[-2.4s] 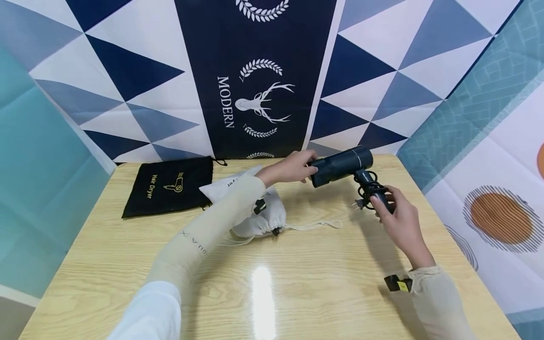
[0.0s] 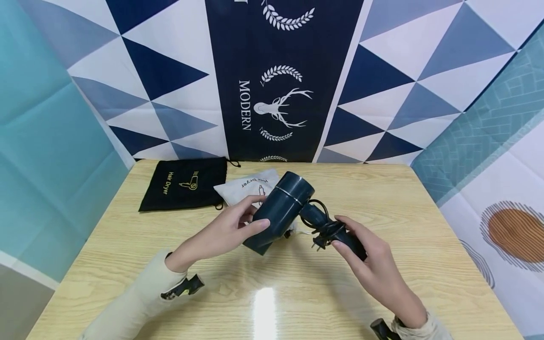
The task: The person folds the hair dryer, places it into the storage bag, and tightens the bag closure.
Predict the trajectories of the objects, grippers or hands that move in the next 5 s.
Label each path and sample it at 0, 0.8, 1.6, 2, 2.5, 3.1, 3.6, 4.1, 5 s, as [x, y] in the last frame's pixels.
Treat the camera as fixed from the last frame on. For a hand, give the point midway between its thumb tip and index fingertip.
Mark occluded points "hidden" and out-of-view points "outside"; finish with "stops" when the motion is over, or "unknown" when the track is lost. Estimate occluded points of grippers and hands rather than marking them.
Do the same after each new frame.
dark blue folding hair dryer: [287, 207] [272, 218] [264, 224] [264, 222] [264, 224] [264, 224] [262, 228] stops
left hand: [278, 210] [270, 218] [264, 224] [265, 222] [265, 222] [264, 222] stops
right hand: [344, 231] [330, 239] [317, 245] [319, 242] [316, 237] [314, 234] [311, 241] stops

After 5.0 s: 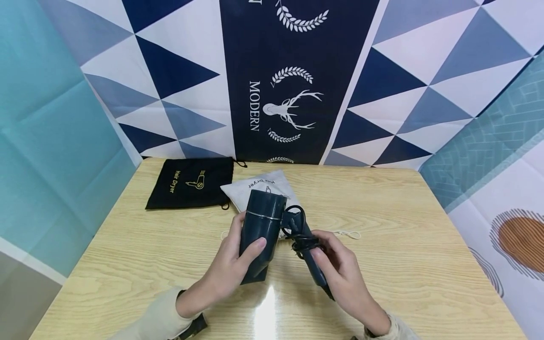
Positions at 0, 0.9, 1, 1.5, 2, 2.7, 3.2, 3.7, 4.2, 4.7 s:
dark blue folding hair dryer: [269, 229] [270, 232] [270, 232] [275, 232] [267, 226] [274, 234] [278, 240] [278, 243] [283, 245] [284, 246]
left hand: [270, 226] [270, 230] [271, 230] [277, 229] [266, 220] [272, 231] [244, 195] [234, 172] [236, 178] [227, 188]
right hand: [319, 241] [319, 241] [318, 242] [313, 239] [301, 237] [312, 241] [315, 243] [315, 245] [318, 247] [319, 248]

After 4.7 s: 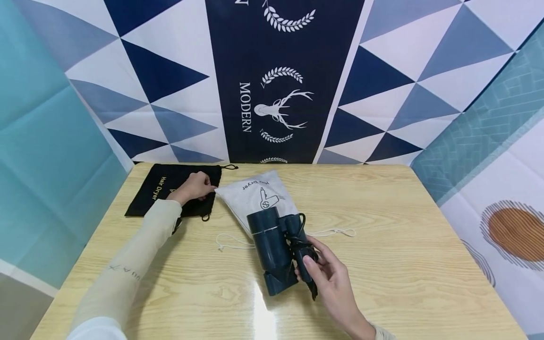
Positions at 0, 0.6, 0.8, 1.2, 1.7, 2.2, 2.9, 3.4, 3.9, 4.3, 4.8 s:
dark blue folding hair dryer: [279, 246] [276, 249] [276, 249] [274, 251] [267, 255] [257, 263] [269, 273] [281, 276] [272, 277] [258, 273] [267, 253]
black drawstring storage bag: [173, 188] [167, 188] [175, 193] [178, 204] [161, 219] [176, 238] [202, 268] [232, 276] [232, 286] [224, 286] [224, 287]
left hand: [221, 191] [213, 187] [209, 183] [197, 186] [176, 193] [196, 214] [251, 225] [280, 228] [270, 236] [258, 244] [259, 240]
right hand: [314, 247] [311, 248] [310, 248] [308, 248] [304, 250] [295, 255] [311, 265] [318, 275] [296, 283] [273, 276] [259, 268]

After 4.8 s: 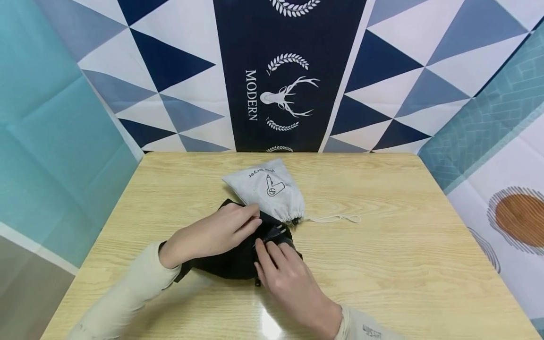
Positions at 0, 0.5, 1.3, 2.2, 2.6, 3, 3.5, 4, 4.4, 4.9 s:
black drawstring storage bag: [235, 257] [236, 252] [237, 243] [240, 222] [238, 219] [235, 218] [231, 224] [230, 225] [226, 224] [237, 233]
left hand: [265, 225] [265, 224] [256, 232] [261, 243] [256, 244] [255, 242] [257, 251] [260, 257] [258, 251] [251, 215]
right hand: [265, 250] [260, 253] [260, 245] [264, 253] [263, 256] [260, 260] [263, 268] [258, 268] [257, 262] [256, 239]

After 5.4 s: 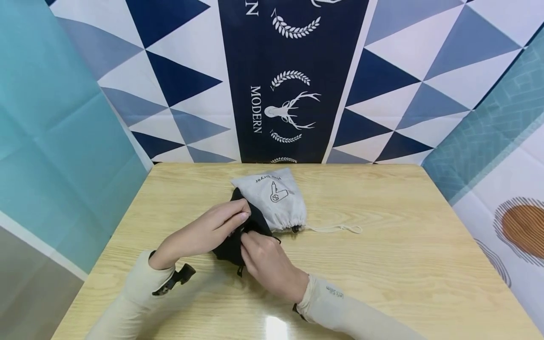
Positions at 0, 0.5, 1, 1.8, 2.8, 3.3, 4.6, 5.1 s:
black drawstring storage bag: [242, 233] [243, 232] [244, 219] [244, 225] [240, 230] stops
left hand: [255, 220] [253, 223] [250, 226] [241, 223] [245, 251] [242, 283] [224, 288] [216, 291]
right hand: [252, 247] [254, 249] [251, 242] [277, 230] [289, 242] [295, 242] [314, 228] [321, 226]

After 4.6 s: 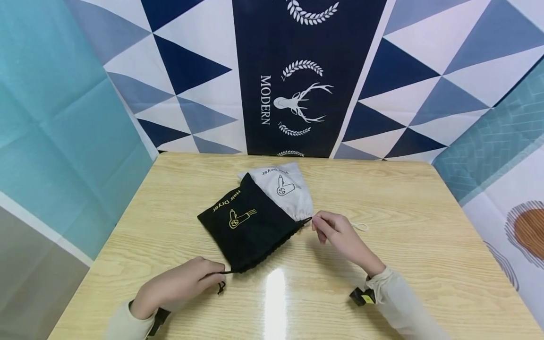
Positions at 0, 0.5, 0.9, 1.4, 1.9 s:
left hand: [229, 282] [221, 285] [212, 283] [204, 282] [198, 283]
right hand: [322, 224] [330, 223] [338, 222] [345, 221] [349, 219]

